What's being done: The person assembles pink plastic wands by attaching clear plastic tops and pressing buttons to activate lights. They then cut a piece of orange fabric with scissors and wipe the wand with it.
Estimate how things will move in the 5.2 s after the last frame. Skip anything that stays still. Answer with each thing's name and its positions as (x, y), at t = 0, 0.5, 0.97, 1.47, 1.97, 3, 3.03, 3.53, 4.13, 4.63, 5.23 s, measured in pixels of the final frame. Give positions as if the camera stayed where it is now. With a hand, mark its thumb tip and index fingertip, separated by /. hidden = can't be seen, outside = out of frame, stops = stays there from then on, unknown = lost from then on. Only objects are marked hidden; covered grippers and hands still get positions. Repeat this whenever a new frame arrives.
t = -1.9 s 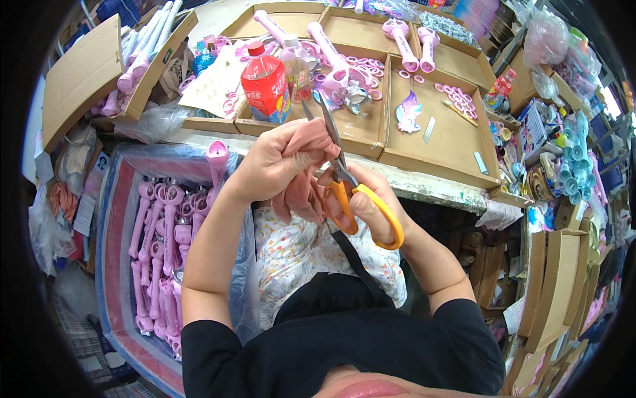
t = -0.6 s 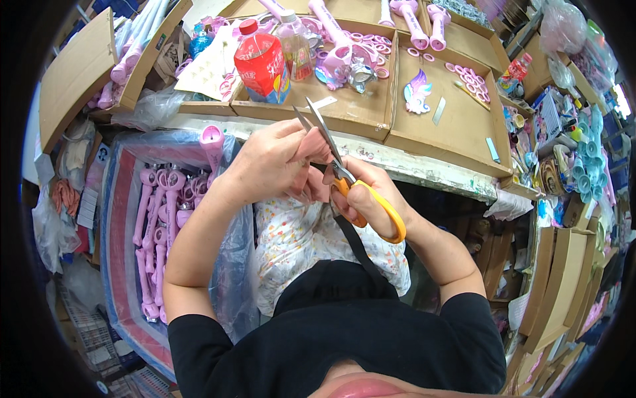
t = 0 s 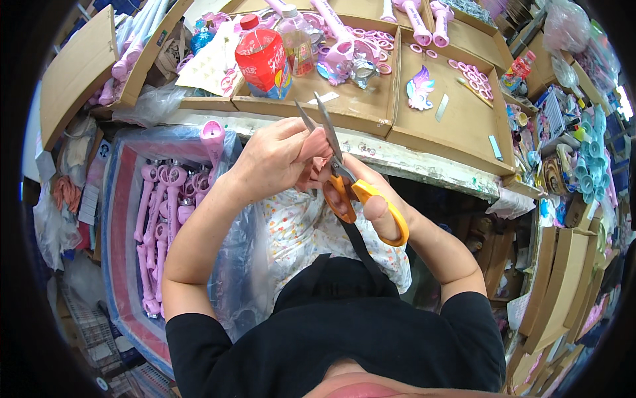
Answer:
orange-handled scissors: (346, 177) (349, 174) (349, 175) (356, 177) (461, 113) (465, 121) stops
orange fabric cloth: (313, 157) (313, 164) (316, 166) (320, 168) (273, 140) (312, 111) (309, 122) (362, 140) (368, 134) (317, 153) (342, 151)
left hand: (298, 151)/(315, 143) (305, 151)/(318, 144) (309, 164)/(320, 154) (315, 164)/(329, 157) (269, 122)/(273, 114) (290, 98)/(301, 77) (310, 118)/(309, 92) (160, 210)/(150, 184) unknown
right hand: (383, 207)/(318, 168) (381, 199)/(322, 168) (374, 198)/(323, 173) (388, 207)/(322, 168) (441, 117)/(460, 101) (319, 115)/(310, 113) (327, 107)/(316, 106) (398, 107)/(381, 85) (392, 102)/(378, 94) (340, 129)/(324, 117) (359, 129)/(346, 118)

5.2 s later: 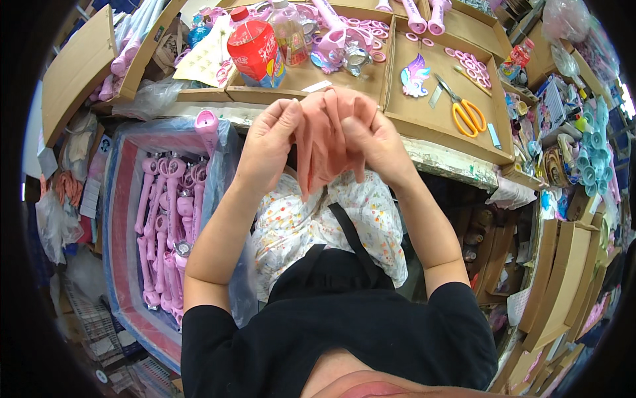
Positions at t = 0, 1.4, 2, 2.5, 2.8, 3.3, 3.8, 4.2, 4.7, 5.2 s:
orange fabric cloth: (331, 136) (316, 95) (353, 78) (346, 54) (350, 48) (356, 50) (351, 63) (356, 75) (347, 83) (388, 109)
left hand: (281, 103)/(302, 102) (228, 43)/(237, 33) (278, 31)/(281, 20) outside (255, 21)/(258, 9) (256, 28)/(251, 15) (244, 25)/(240, 29) (270, 23)/(278, 29) (333, 53)/(347, 58) (347, 132)/(353, 115)
right hand: (347, 114)/(336, 103) (413, 31)/(401, 19) (430, 11)/(427, 9) (458, 8)/outside (464, 20)/(456, 5) (477, 20)/(476, 26) (492, 26)/(494, 25) (451, 27)/(448, 29) (352, 60)/(350, 42) (401, 55)/(382, 41)

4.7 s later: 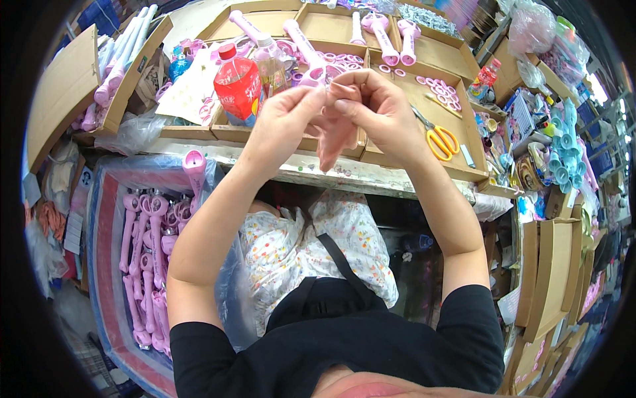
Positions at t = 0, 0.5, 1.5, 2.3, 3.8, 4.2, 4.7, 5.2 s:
orange fabric cloth: (335, 124) (375, 148) (345, 138) (325, 161) (394, 136) (391, 138) (384, 131) (401, 133)
red-labelled bottle with red cap: (238, 88) (238, 88) (238, 88) (238, 88) (334, 102) (329, 94) (330, 95) (234, 85)
left hand: (322, 96)/(334, 100) (336, 170)/(339, 154) (297, 119)/(288, 110) (293, 110)/(281, 101) (308, 110)/(339, 79) (312, 102)/(337, 70) (320, 112)/(318, 71) (252, 88)/(211, 82)
right hand: (340, 103)/(337, 85) (386, 98)/(370, 86) (396, 89)/(388, 79) (358, 148)/(340, 142) (415, 122)/(398, 112) (410, 126)/(396, 114) (414, 117)/(398, 104) (433, 122)/(422, 110)

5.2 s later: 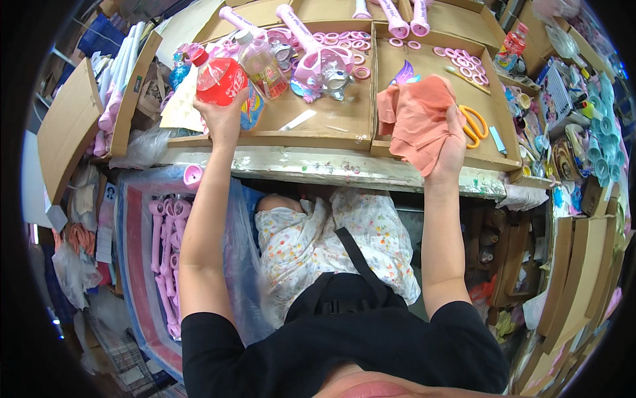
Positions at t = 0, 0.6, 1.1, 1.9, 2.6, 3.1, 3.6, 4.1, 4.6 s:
orange fabric cloth: (415, 119) (415, 115) (414, 113) (411, 119) (410, 116) (420, 110) (450, 132) (417, 160) (360, 141)
clear bottle with white cap: (261, 66) (255, 55) (285, 42) (350, 69) (357, 70) (267, 59) (268, 77) stops
pink wand with clear top: (194, 179) (194, 179) (194, 179) (194, 179) (194, 179) (194, 179) (194, 179) (220, 212) (194, 248)
left hand: (246, 88)/(204, 88) (287, 56)/(233, 63) (303, 51)/(269, 28) (360, 82)/(395, 62) (361, 86)/(369, 42) (293, 60)/(250, 50) (157, 183)/(157, 184) (216, 194)/(224, 191) (203, 254)/(206, 234)
right hand: (451, 104)/(438, 90) (445, 101)/(436, 88) (439, 99)/(429, 84) (444, 96)/(423, 82) (437, 95)/(421, 81) (436, 97)/(444, 92) (477, 92)/(466, 92) (434, 111)/(421, 113) (378, 98)/(370, 90)

